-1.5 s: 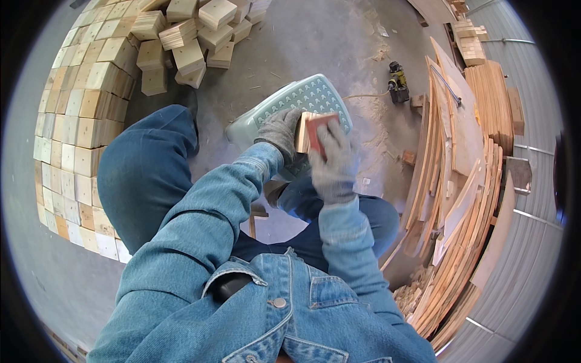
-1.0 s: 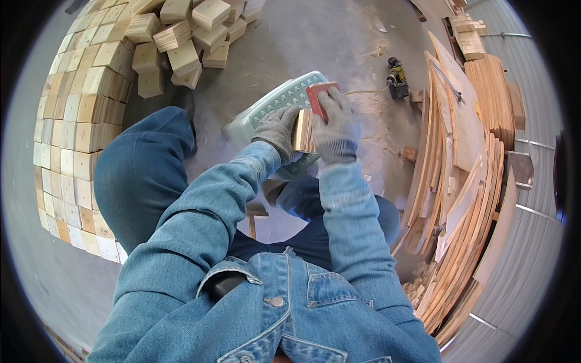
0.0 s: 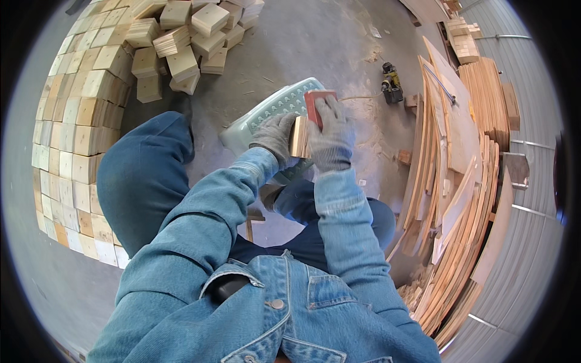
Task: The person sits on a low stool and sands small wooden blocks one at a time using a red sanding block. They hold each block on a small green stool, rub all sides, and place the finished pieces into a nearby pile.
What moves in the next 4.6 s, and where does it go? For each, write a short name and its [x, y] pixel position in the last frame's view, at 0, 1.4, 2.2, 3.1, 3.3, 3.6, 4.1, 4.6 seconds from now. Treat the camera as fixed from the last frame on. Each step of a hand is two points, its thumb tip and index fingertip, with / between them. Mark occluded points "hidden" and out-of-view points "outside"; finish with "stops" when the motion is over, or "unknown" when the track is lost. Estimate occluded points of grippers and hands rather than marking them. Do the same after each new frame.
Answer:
small wooden block: [300, 137] [315, 128] [312, 131] [310, 126] [301, 138] [312, 130] [300, 138] [310, 135]
red sanding block: [319, 106] [295, 139] [304, 154] [305, 141] [311, 100] [307, 155] [312, 107] [304, 167]
right hand: [311, 125]/[319, 103] [290, 159]/[310, 130] [296, 171]/[316, 144] [296, 158]/[318, 132] [304, 115]/[325, 95] [298, 173]/[320, 145] [306, 124]/[326, 101] [297, 187]/[317, 160]

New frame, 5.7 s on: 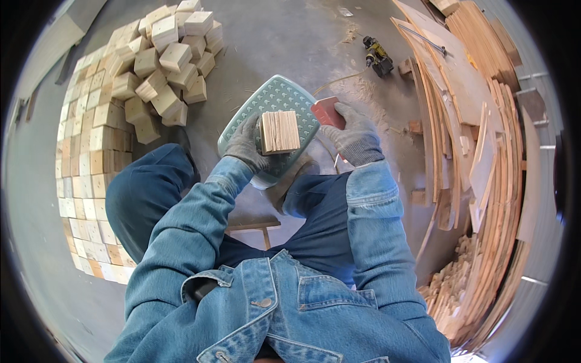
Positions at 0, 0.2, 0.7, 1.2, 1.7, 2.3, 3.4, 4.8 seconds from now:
small wooden block: [279, 132] [274, 130] [267, 125] [264, 130] [259, 132] stops
red sanding block: [328, 113] [313, 115] [315, 114] [311, 107] [294, 128] [295, 126] [290, 130] [288, 128]
left hand: [277, 159]/[255, 115] [269, 154]/[251, 118] [250, 132]/[229, 101] [263, 152]/[252, 103] [254, 154]/[243, 110] stops
right hand: [324, 129]/[338, 106] [311, 130]/[323, 113] [313, 129]/[323, 118] [307, 125]/[320, 106] [289, 142]/[302, 121] [290, 142]/[306, 121] [288, 147]/[303, 126] [285, 142]/[299, 126]

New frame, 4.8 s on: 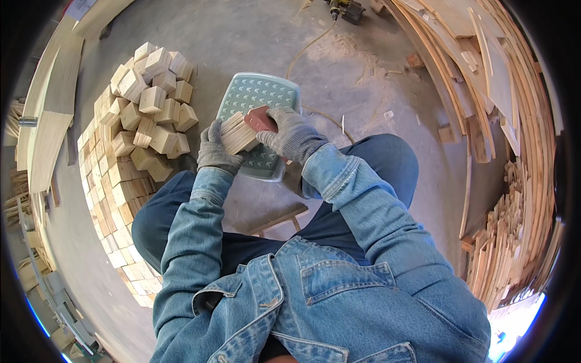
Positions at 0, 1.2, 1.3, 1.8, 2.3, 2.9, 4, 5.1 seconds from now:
small wooden block: [238, 134] [235, 110] [232, 111] [254, 131] [257, 130] stops
red sanding block: [261, 120] [272, 100] [271, 101] [276, 111] [282, 122] [278, 139] [279, 140] [260, 139]
left hand: [243, 154]/[217, 120] [244, 129]/[215, 103] [243, 134]/[209, 112] [262, 160]/[238, 137] [273, 149]/[240, 119] [273, 151]/[240, 124] [275, 149]/[242, 123] [271, 146]/[242, 122]
right hand: [261, 135]/[272, 113] [271, 119]/[283, 94] [270, 119]/[282, 95] [273, 125]/[284, 104] [281, 139]/[287, 106] [279, 161]/[272, 133] [273, 161]/[276, 133] [261, 158]/[256, 127]

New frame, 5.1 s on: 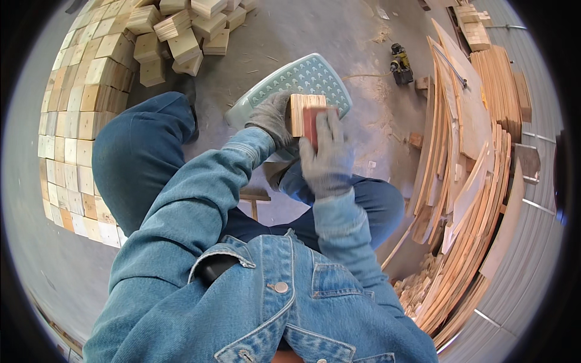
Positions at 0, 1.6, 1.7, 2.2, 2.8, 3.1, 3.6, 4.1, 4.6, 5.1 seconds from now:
red sanding block: [318, 127] [308, 147] [308, 140] [317, 113] [333, 82] [327, 141] [334, 83] [319, 138] [321, 103] [321, 107]
right hand: [305, 142]/[322, 115] [299, 162]/[311, 137] [298, 156]/[310, 128] [307, 127]/[321, 103] [326, 95]/[342, 75] [314, 156]/[331, 130] [328, 97]/[341, 76] [309, 153]/[323, 125] [309, 118]/[324, 92] [313, 120]/[328, 95]

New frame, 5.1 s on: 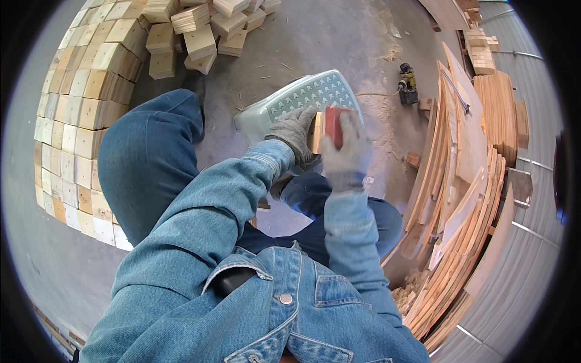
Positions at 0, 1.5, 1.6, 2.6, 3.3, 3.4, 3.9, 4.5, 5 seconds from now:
small wooden block: [319, 132] [330, 134] [331, 134] [331, 135] [326, 134] [327, 134] [316, 128] [327, 128] [316, 130]
red sanding block: [338, 126] [340, 170] [342, 170] [352, 180] [350, 156] [350, 156] [342, 153] [348, 162] [340, 179]
right hand: [328, 137]/[346, 115] [328, 182]/[349, 160] [331, 178]/[353, 159] [349, 174]/[359, 162] [349, 153]/[356, 138] [349, 152]/[356, 138] [340, 150]/[348, 133] [346, 159]/[356, 144] [337, 180]/[346, 159]

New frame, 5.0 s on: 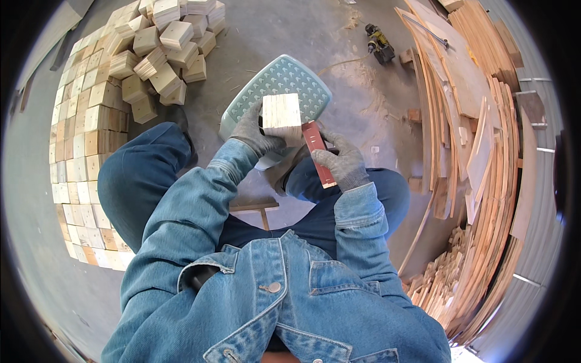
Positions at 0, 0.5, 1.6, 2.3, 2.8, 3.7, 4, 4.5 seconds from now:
small wooden block: [281, 115] [292, 123] [283, 109] [283, 108] [278, 111] [277, 112] [288, 107] [278, 114]
red sanding block: [319, 153] [323, 161] [298, 89] [299, 96] [285, 78] [281, 79] [285, 132] [280, 85]
left hand: [286, 142]/[271, 101] [291, 147]/[279, 104] [277, 130]/[260, 93] [277, 130]/[259, 93] [283, 132]/[262, 92] stops
right hand: [313, 154]/[320, 132] [316, 161]/[328, 141] [290, 106]/[302, 83] [287, 115]/[298, 90] [280, 96]/[287, 72] [278, 97]/[283, 73] [281, 153]/[283, 126] [275, 101]/[280, 78]

